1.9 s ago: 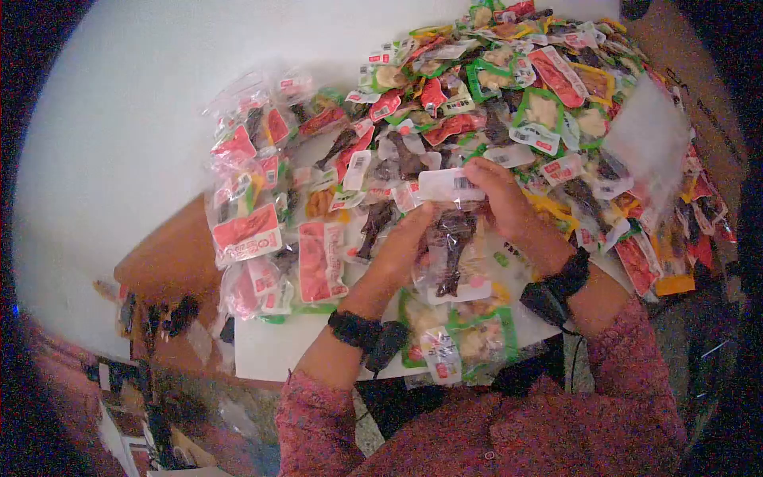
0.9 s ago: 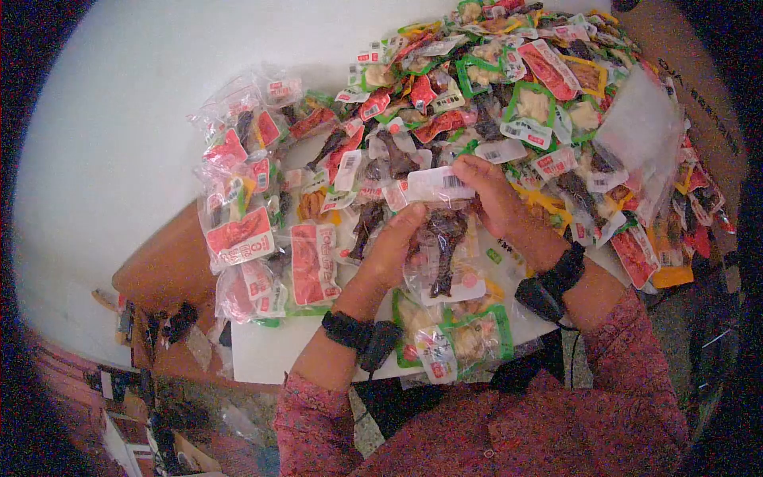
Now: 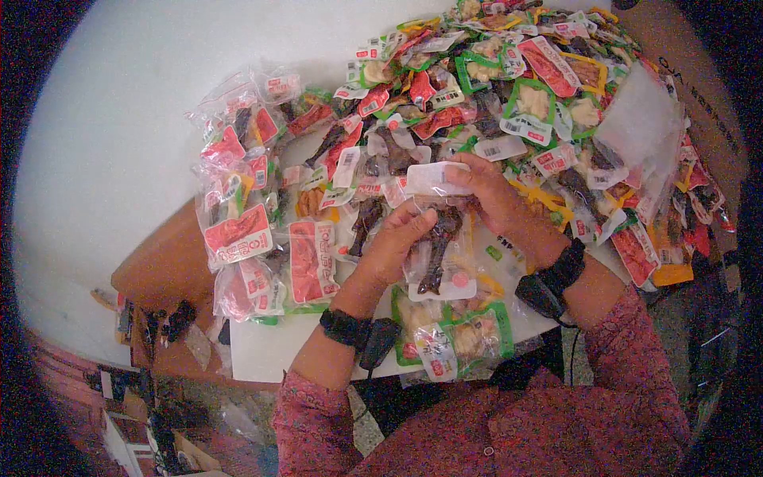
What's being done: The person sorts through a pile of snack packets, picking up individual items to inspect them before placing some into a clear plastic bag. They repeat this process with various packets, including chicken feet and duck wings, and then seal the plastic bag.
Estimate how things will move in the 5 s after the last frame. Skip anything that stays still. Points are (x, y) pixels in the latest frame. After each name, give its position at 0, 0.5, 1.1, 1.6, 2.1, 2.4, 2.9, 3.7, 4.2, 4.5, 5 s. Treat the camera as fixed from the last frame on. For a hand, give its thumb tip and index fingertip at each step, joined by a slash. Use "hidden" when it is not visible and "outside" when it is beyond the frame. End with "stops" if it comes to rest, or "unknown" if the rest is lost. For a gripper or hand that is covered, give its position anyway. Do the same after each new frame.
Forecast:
duck leg packet with white label: (440, 231) (439, 225) (435, 206) (444, 201) (454, 211) (482, 149) (449, 188) (425, 290) (430, 291) (428, 294) (436, 291)
clear zip bag of assorted snacks: (453, 320) (453, 320) (453, 320) (453, 320) (456, 312) (455, 297) (459, 291) (447, 301) (453, 302) (452, 300) (462, 296)
left hand: (434, 212)/(445, 203) (415, 195)/(438, 193) (421, 196)/(454, 203) (428, 209)/(425, 204) (434, 218)/(436, 220) (406, 202)/(412, 186) (412, 208)/(415, 191) (414, 208)/(414, 197) (420, 220)/(418, 212) (422, 225)/(422, 214) (430, 232)/(431, 221)
right hand: (451, 168)/(442, 173) (453, 169)/(447, 167) (464, 156)/(453, 153) (476, 138)/(445, 140) (464, 191)/(452, 166) (517, 117)/(500, 112) (471, 154)/(461, 131) (446, 240)/(434, 233) (368, 125)/(367, 127) (354, 132)/(352, 134) (363, 107)/(373, 103)

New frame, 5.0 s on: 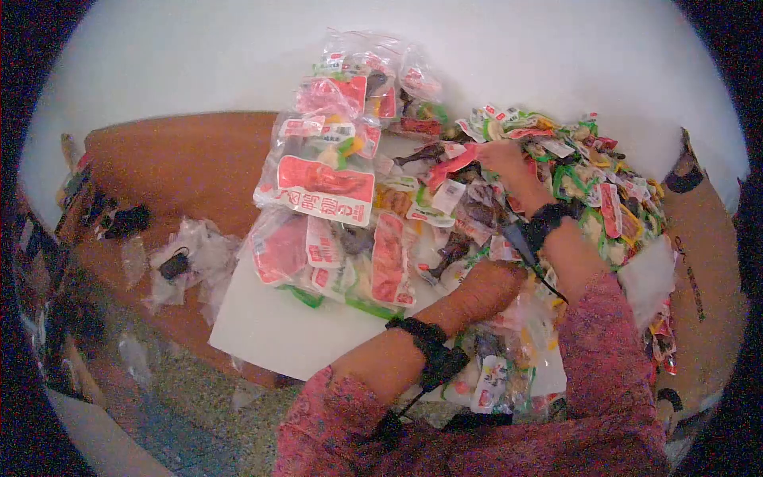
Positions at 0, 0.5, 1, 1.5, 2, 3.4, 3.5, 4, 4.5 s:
red duck wing packet: (453, 165) (542, 204) (534, 238) (523, 231) (539, 237) (513, 236) (522, 231) (539, 248) (534, 277)
left hand: (510, 288)/(513, 280) (515, 262)/(525, 257) (520, 252)/(519, 261) (524, 261)/(518, 236) (522, 282)/(526, 244) (494, 227)/(496, 228) (505, 232)/(506, 230) (526, 267)/(521, 264) (528, 275)/(520, 252)
right hand: (479, 153)/(487, 156) (587, 185)/(573, 182) (568, 227)/(559, 219) (541, 241)/(541, 228) (544, 246)/(530, 243) (542, 267)/(526, 247) (550, 251)/(539, 238) (562, 238)/(557, 225) (552, 244)/(539, 240)

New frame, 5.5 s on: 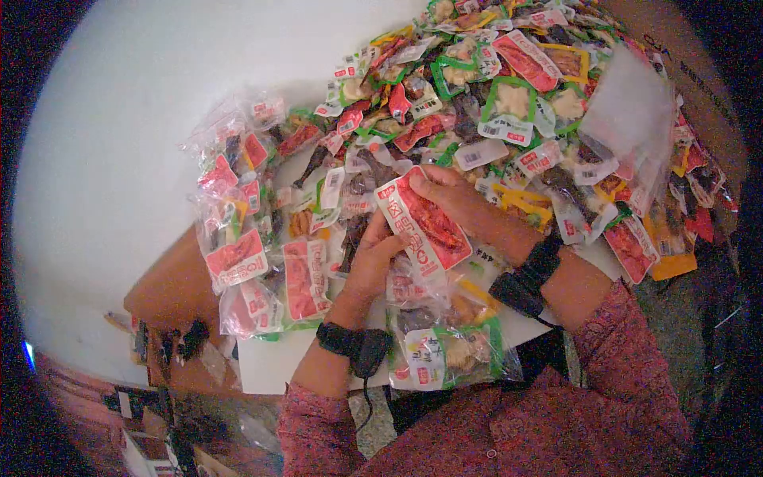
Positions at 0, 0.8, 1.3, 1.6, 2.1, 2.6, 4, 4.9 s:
clear zip bag of assorted snacks: (448, 327) (448, 327) (448, 327) (448, 327) (448, 327) (448, 327) (448, 327) (442, 312)
red duck wing packet: (423, 223) (425, 223) (423, 220) (425, 217) (426, 213) (427, 211) (410, 204) (420, 170)
left hand: (407, 233)/(401, 196) (408, 237)/(403, 198) (415, 240)/(397, 193) (415, 242)/(401, 192) (419, 251)/(409, 196) (418, 257)/(412, 197) (396, 218)/(396, 193) (382, 213)/(378, 196)
right hand: (413, 176)/(404, 189) (413, 181)/(411, 190) (413, 175)/(409, 188) (416, 176)/(414, 188) (419, 170)/(416, 179) (422, 167)/(416, 176) (417, 174)/(402, 171) (437, 149)/(429, 142)

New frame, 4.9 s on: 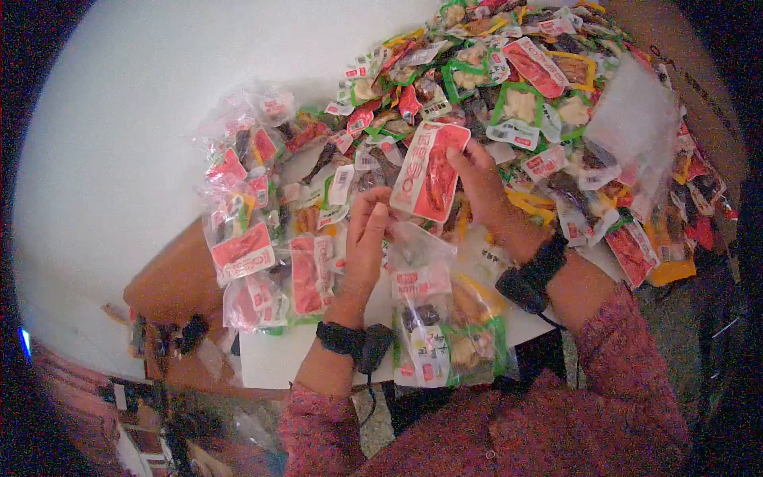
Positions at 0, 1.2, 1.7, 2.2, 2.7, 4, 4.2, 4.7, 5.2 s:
clear zip bag of assorted snacks: (447, 310) (460, 317) (412, 324) (300, 141) (275, 145) (305, 139) stops
red duck wing packet: (429, 171) (450, 311) (416, 314) (308, 125) hidden (309, 144) stops
dark duck leg in clear packet: (323, 157) (323, 157) (323, 157) (323, 157) (323, 157) (314, 173) (332, 169) (324, 188) (318, 189)
left hand: (392, 211)/(389, 194) (400, 217)/(396, 205) (381, 248)/(379, 234) (316, 240)/(318, 214) (389, 245)/(392, 228) (403, 263)/(403, 237) (404, 259)/(405, 239) (409, 267)/(414, 251) (410, 269)/(417, 253)
right hand: (447, 151)/(439, 144) (432, 211)/(418, 203) (387, 289)/(346, 249) (305, 86)/(290, 80) (279, 122)/(270, 120) (296, 179)/(303, 168) (317, 179)/(320, 156) (284, 187)/(284, 181) (295, 179)/(291, 171)

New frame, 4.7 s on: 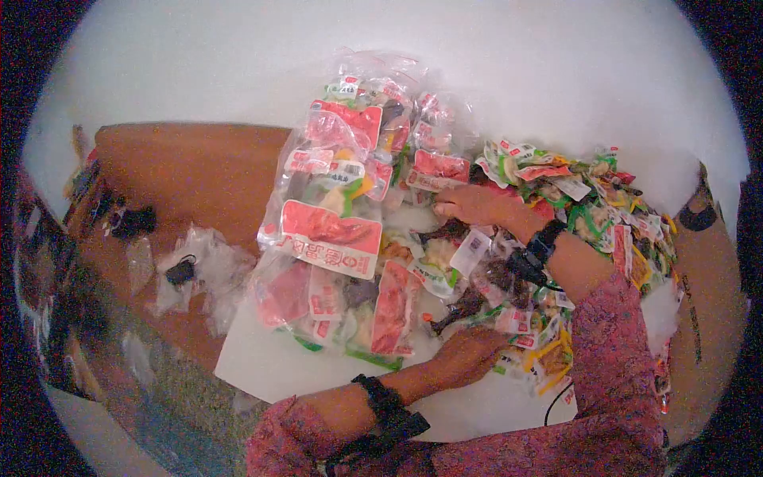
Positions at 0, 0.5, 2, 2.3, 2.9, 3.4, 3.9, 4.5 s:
empty clear zip bag: (660, 316) (660, 316) (660, 316) (649, 333) (662, 276) (701, 276) (682, 407) (559, 432)
left hand: (492, 354)/(501, 343) (496, 357)/(504, 346) (557, 427)/(572, 403) (547, 431)/(561, 409) (539, 437)/(558, 416) (550, 438)/(571, 416) (616, 377)/(608, 377) (496, 423)/(529, 426)
right hand: (438, 213)/(425, 198) (470, 222)/(459, 206) (655, 346)/(660, 325) (652, 325)/(654, 318) (700, 263)/(702, 260) (723, 274)/(725, 268) unknown

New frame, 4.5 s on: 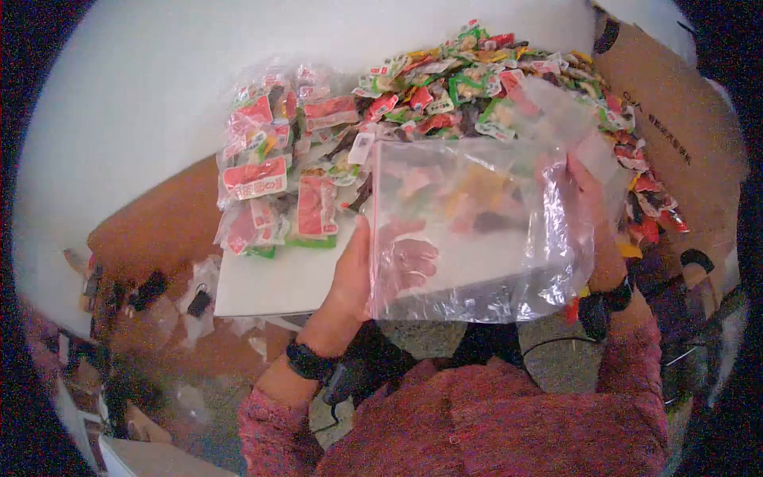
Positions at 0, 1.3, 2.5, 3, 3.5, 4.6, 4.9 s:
empty clear zip bag: (479, 230) (461, 309) (464, 321) (463, 320) (457, 309) (452, 318) (450, 305)
left hand: (362, 216)/(420, 224) (435, 281)/(444, 258) (436, 297)/(438, 287) (433, 303)/(437, 291) (408, 288)/(414, 274) (442, 303)/(437, 315) (422, 295)/(423, 303)
right hand: (571, 155)/(556, 164) (460, 304)/(470, 303) (453, 304)/(455, 311) (453, 307)/(456, 312) (466, 300)/(466, 306) (447, 305)/(446, 306) (468, 283)/(467, 287)

